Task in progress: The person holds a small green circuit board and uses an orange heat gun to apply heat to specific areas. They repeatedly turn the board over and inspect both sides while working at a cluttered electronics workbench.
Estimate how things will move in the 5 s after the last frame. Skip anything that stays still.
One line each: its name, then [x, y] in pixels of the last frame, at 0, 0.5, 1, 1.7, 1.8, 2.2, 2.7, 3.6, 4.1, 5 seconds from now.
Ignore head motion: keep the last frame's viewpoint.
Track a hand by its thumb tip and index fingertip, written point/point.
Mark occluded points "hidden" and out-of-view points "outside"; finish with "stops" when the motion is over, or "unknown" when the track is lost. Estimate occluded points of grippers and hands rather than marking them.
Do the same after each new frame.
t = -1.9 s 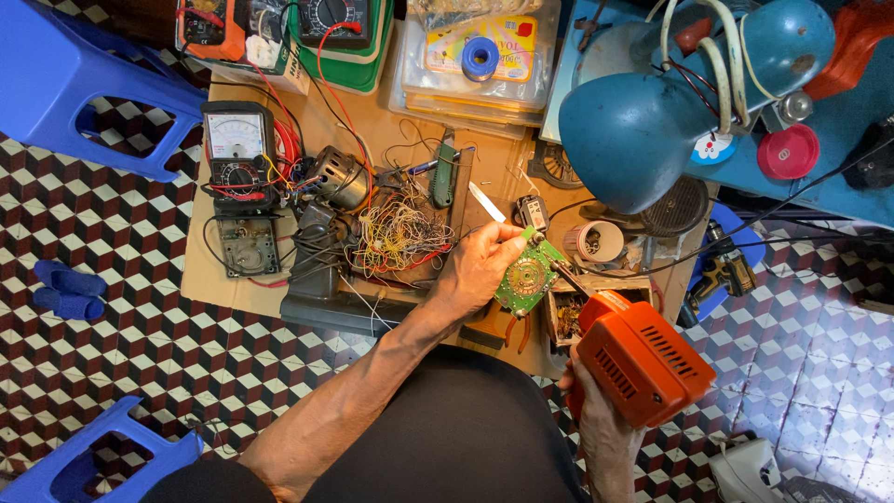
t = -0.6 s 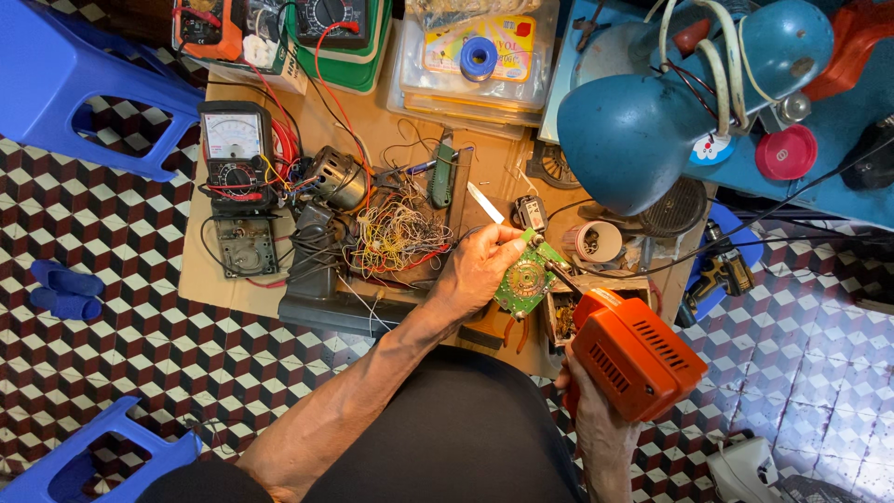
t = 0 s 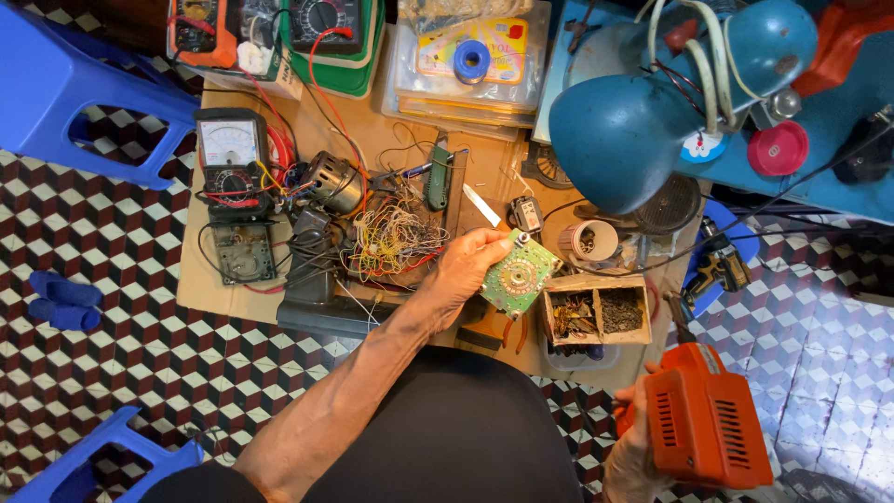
small green circuit board: [518, 275] [514, 293] [508, 287] [523, 294] [522, 293] [519, 293] [516, 287] [515, 269] [505, 257] [501, 278]
orange soldering gun: [698, 422] [682, 426] [637, 374] [664, 388] stops
left hand: [508, 242]/[519, 244] [510, 261]/[520, 262] [498, 251]/[505, 251] [513, 256]/[524, 257] [513, 257]/[525, 260] [507, 254]/[523, 259] [510, 251]/[515, 246] [504, 247]/[505, 230] [513, 293]/[507, 237] [486, 303]/[514, 274]
right hand: [642, 379]/[674, 362] [659, 419]/[691, 446] [615, 365]/[649, 377] [579, 285]/[562, 269] [570, 280]/[552, 261] [575, 276]/[557, 259] [551, 271]/[552, 264] [541, 274]/[550, 258] [554, 289]/[561, 270] [548, 282]/[547, 273]

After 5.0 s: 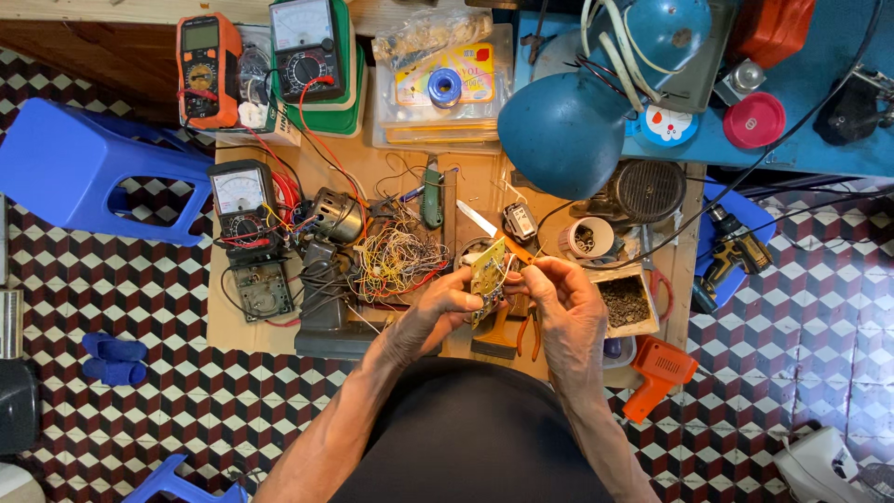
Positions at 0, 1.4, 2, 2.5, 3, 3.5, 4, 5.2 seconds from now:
small green circuit board: [489, 275] [481, 269] [506, 269] stops
left hand: [474, 300]/[504, 271] [493, 294]/[470, 236] [504, 294]/[491, 227] [511, 295]/[496, 228] [514, 300]/[495, 233] stops
right hand: [533, 273]/[533, 265] [575, 260]/[581, 250] [536, 256]/[531, 256] stops

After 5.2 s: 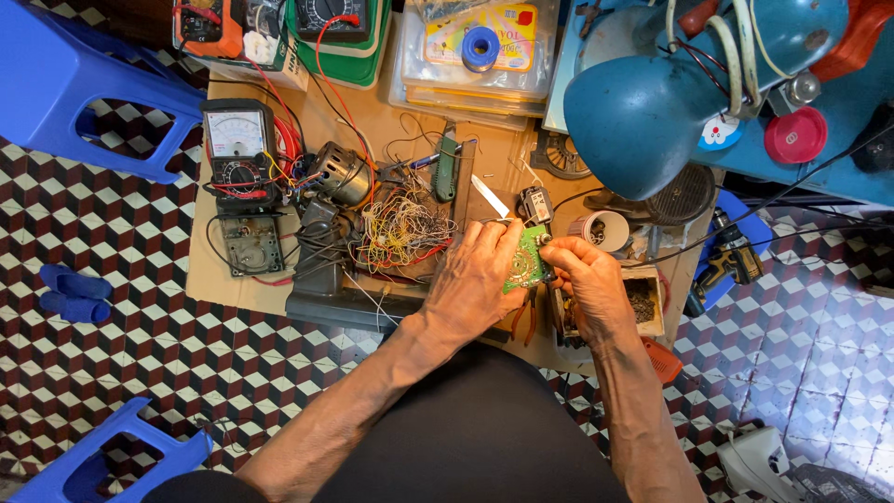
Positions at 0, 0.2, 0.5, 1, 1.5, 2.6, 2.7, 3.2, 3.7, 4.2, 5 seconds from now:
left hand: [524, 292]/[520, 220] [525, 292]/[518, 221] [531, 295]/[516, 230] [533, 300]/[520, 232] [526, 302]/[520, 228] [529, 305]/[519, 237] [532, 303]/[520, 238] [530, 297]/[512, 223] [526, 247]/[527, 219] [533, 241]/[533, 227] [529, 244]/[530, 228]
right hand: [547, 251]/[543, 249] [549, 250]/[543, 250] [569, 250]/[552, 252] [566, 253]/[552, 258] [556, 261]/[549, 259] [560, 259]/[550, 259] [562, 259]/[550, 260] [548, 269]/[541, 251] [550, 256]/[551, 240] stops

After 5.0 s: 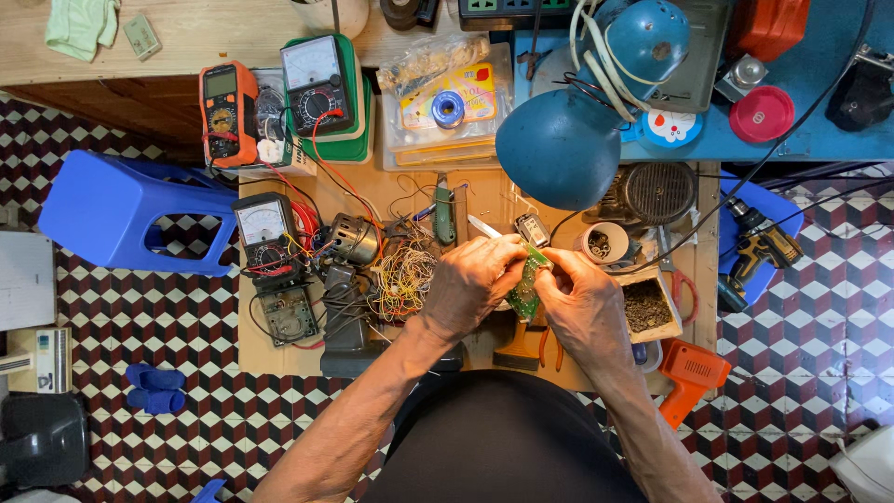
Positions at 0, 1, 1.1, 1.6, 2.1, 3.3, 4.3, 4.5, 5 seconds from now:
small green circuit board: [525, 282] [521, 284] [522, 284] [519, 286] [520, 288] [410, 300] [448, 300] [470, 282] [493, 253]
thin short piece of wire: hidden hidden hidden hidden hidden hidden [544, 310] [551, 290] [577, 247]
left hand: [524, 264]/[520, 249] [515, 262]/[511, 232] [516, 261]/[511, 233] [513, 263]/[510, 237] [513, 262]/[509, 235] [413, 310]/[406, 270] [439, 302]/[460, 283] [458, 277]/[483, 264] [479, 238]/[509, 236]
right hand: [544, 270]/[542, 254] [541, 273]/[539, 254] [542, 275]/[540, 254] [538, 277]/[537, 256] [543, 272]/[535, 256] [543, 316]/[551, 312] [532, 327]/[538, 328] [552, 312]/[551, 306] [582, 276]/[584, 274]

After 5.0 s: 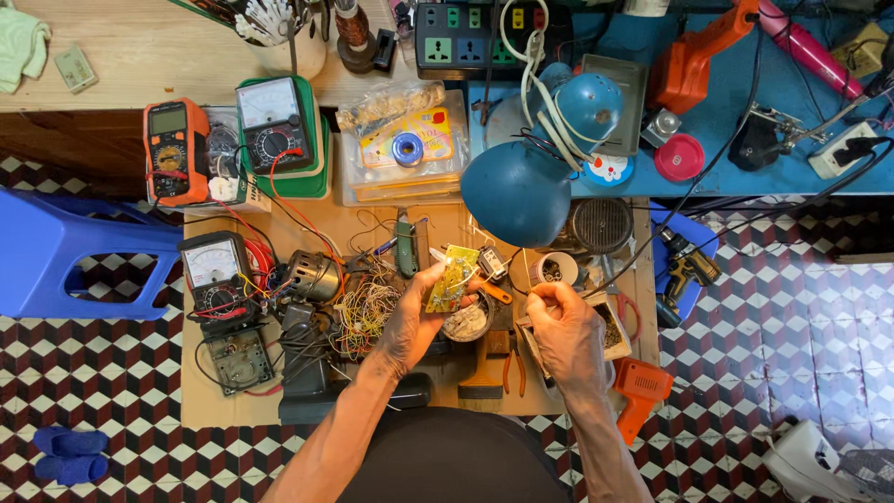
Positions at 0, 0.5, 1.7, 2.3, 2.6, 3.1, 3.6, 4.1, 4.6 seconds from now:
small green circuit board: [451, 279] [458, 277] [460, 288] [461, 290] [460, 290] [460, 291] [460, 286] [474, 279] [478, 279]
thin short piece of wire: [527, 271] [516, 273] [489, 288] [485, 289] [485, 290] [484, 290] [483, 289] [484, 290] hidden
left hand: [437, 266]/[464, 263] [461, 275]/[469, 279] [451, 277]/[461, 274] [454, 280]/[465, 279] [454, 281]/[465, 280] [455, 281]/[466, 282] [459, 282]/[468, 284] [475, 286]/[478, 279] [479, 289]/[482, 280]
right hand: [532, 297]/[534, 296] [530, 298]/[531, 299] [498, 299]/[502, 304] [493, 301]/[499, 301] [495, 302]/[498, 302] [493, 302]/[497, 303] [494, 301]/[497, 302] [490, 294]/[490, 295] [492, 285]/[494, 287]

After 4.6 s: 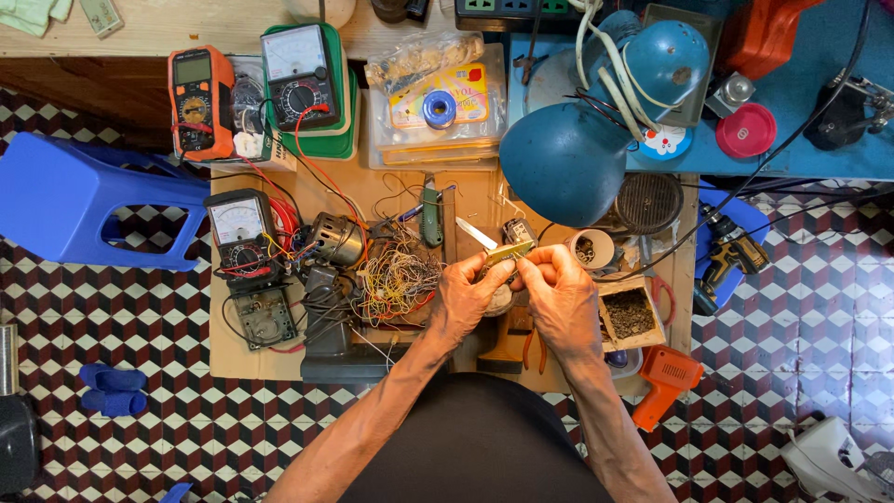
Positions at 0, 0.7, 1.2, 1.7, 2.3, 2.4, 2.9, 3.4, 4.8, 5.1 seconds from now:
small green circuit board: [507, 254] [517, 266] [513, 264] [513, 268] [515, 268] [517, 269] [509, 261] [506, 248] [508, 233] [505, 234]
left hand: [508, 265]/[511, 255] [508, 276]/[516, 245] [497, 280]/[513, 249] [496, 285]/[514, 252] [505, 285]/[516, 252] [503, 283]/[517, 252] [499, 276]/[521, 250] [489, 268]/[500, 230] [503, 265]/[504, 260] [499, 264]/[504, 269]
right hand: [522, 261]/[525, 263] [525, 271]/[525, 261] [524, 273]/[519, 265] [525, 279]/[519, 269] [524, 280]/[519, 268] [525, 279]/[521, 267] [554, 269]/[528, 270] [547, 267]/[526, 265] [537, 266]/[518, 264] [536, 266]/[517, 264]

